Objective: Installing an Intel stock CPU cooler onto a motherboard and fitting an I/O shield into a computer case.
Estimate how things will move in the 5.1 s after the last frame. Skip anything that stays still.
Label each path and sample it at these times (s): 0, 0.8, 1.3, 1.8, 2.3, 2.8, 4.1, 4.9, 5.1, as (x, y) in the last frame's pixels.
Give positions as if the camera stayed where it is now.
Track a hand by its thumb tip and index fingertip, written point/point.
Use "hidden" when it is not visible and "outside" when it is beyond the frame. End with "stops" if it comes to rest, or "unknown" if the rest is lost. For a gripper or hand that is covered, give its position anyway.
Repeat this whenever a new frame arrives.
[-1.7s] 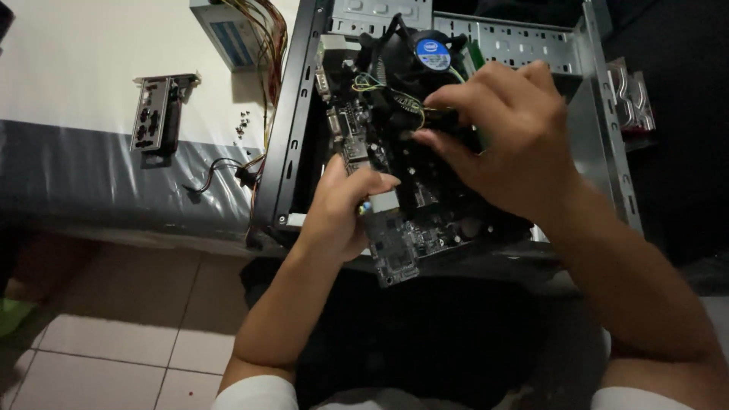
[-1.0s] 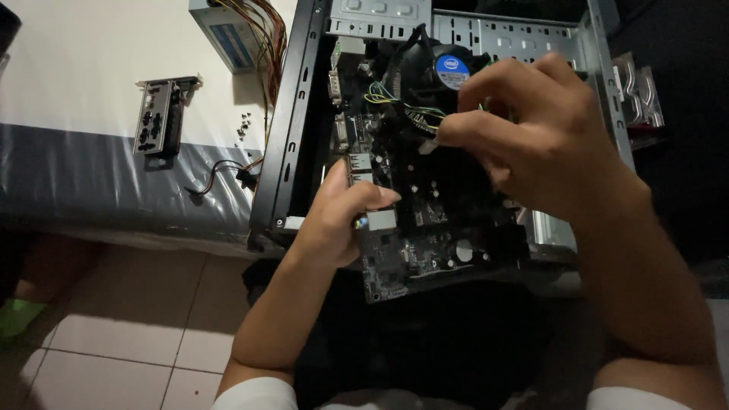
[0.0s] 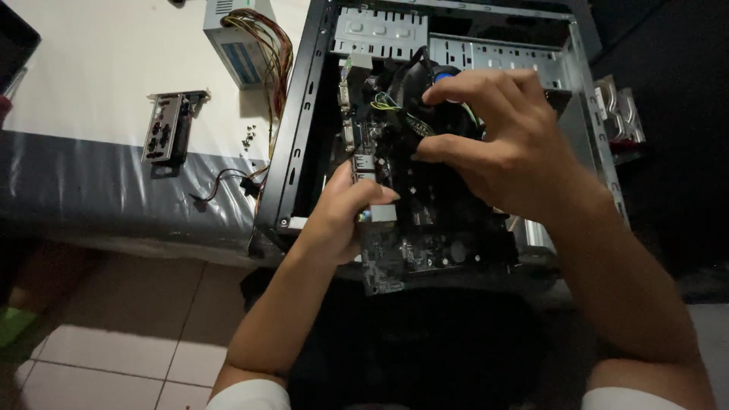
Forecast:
left hand: (389, 189)/(387, 176) (382, 197)/(385, 182) (384, 197)/(386, 186) (387, 199)/(388, 185) (380, 202)/(384, 186) (384, 201)/(385, 188) (387, 207)/(386, 191) stops
right hand: (427, 144)/(417, 144) (430, 153)/(419, 157) (423, 146)/(423, 154) (418, 163)/(424, 156) (425, 164)/(423, 164) (426, 149)/(419, 165) (425, 162)/(427, 161) (427, 163)/(425, 170) (427, 165)/(423, 171)

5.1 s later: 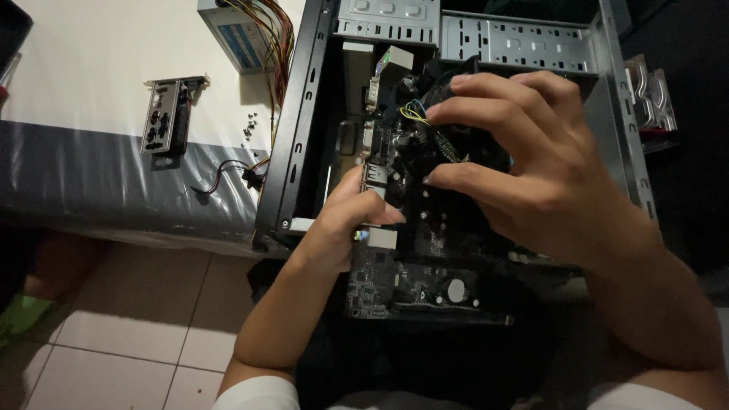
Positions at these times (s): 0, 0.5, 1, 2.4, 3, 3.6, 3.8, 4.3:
right hand: (439, 169)/(434, 175) (438, 175)/(436, 178) (439, 167)/(438, 178) (445, 169)/(449, 171) (440, 164)/(440, 171) stops

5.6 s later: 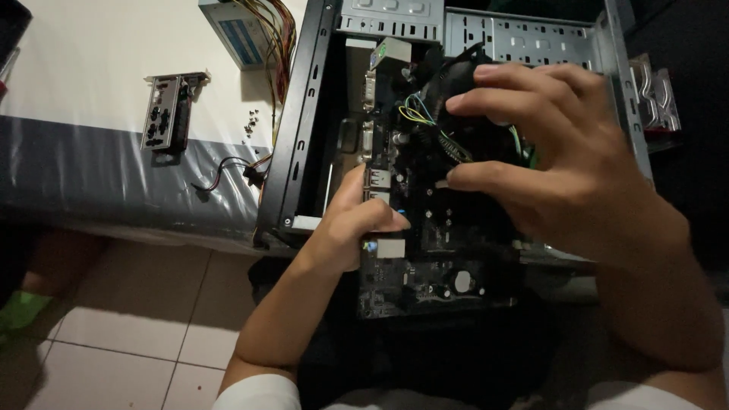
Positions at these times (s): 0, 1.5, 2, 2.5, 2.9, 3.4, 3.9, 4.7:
black motherboard with Intel CPU cooler: (443, 180) (443, 174) (452, 150) (416, 122) (421, 138) (430, 148) (435, 149) (438, 141)
left hand: (402, 215)/(397, 201) (397, 203)/(395, 191) (385, 171)/(380, 174) (399, 175)/(372, 161) (408, 184)/(396, 164) (417, 188)/(403, 173) (420, 189)/(407, 170) (390, 176)/(376, 174)
right hand: (464, 168)/(453, 176) (434, 162)/(440, 163) (493, 103)/(499, 56) (458, 103)/(465, 68) (414, 132)/(408, 118) (416, 130)/(427, 120) (428, 135)/(428, 125) (517, 87)/(517, 70)

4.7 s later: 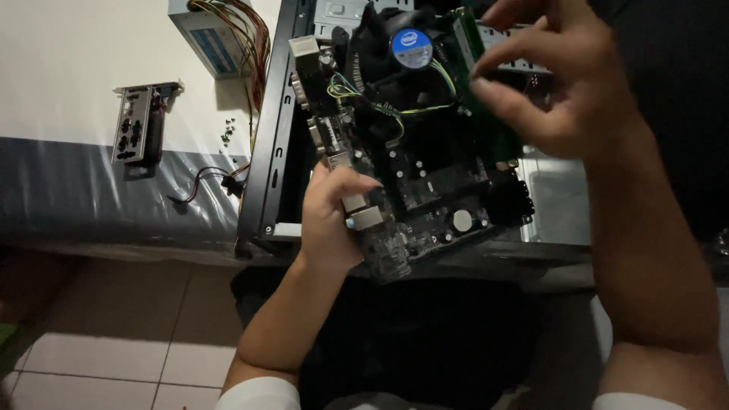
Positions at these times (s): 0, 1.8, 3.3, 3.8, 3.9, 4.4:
black motherboard with Intel CPU cooler: (412, 142) (398, 146) (402, 145) (406, 149) (393, 147) (401, 146)
left hand: (367, 178)/(354, 176) (360, 164)/(352, 169) (370, 156)/(364, 153) (366, 146)/(379, 130) (358, 143)/(373, 124) (351, 143)/(358, 139)

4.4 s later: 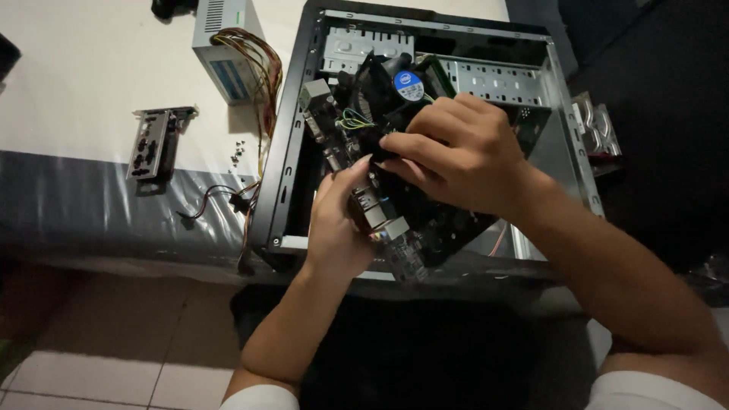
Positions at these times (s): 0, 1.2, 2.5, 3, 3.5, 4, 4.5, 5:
left hand: (360, 161)/(366, 159) (363, 164)/(374, 154) (361, 177)/(354, 180) (363, 178)/(354, 183) (363, 178)/(352, 181) (362, 179)/(368, 201) (367, 167)/(375, 147) (377, 172)/(381, 148)
right hand: (379, 157)/(387, 143) (387, 161)/(382, 153) (438, 127)/(435, 103) (439, 128)/(437, 107) (435, 126)/(434, 111) (466, 70)/(459, 51) (446, 121)/(429, 40) (445, 124)/(427, 41)

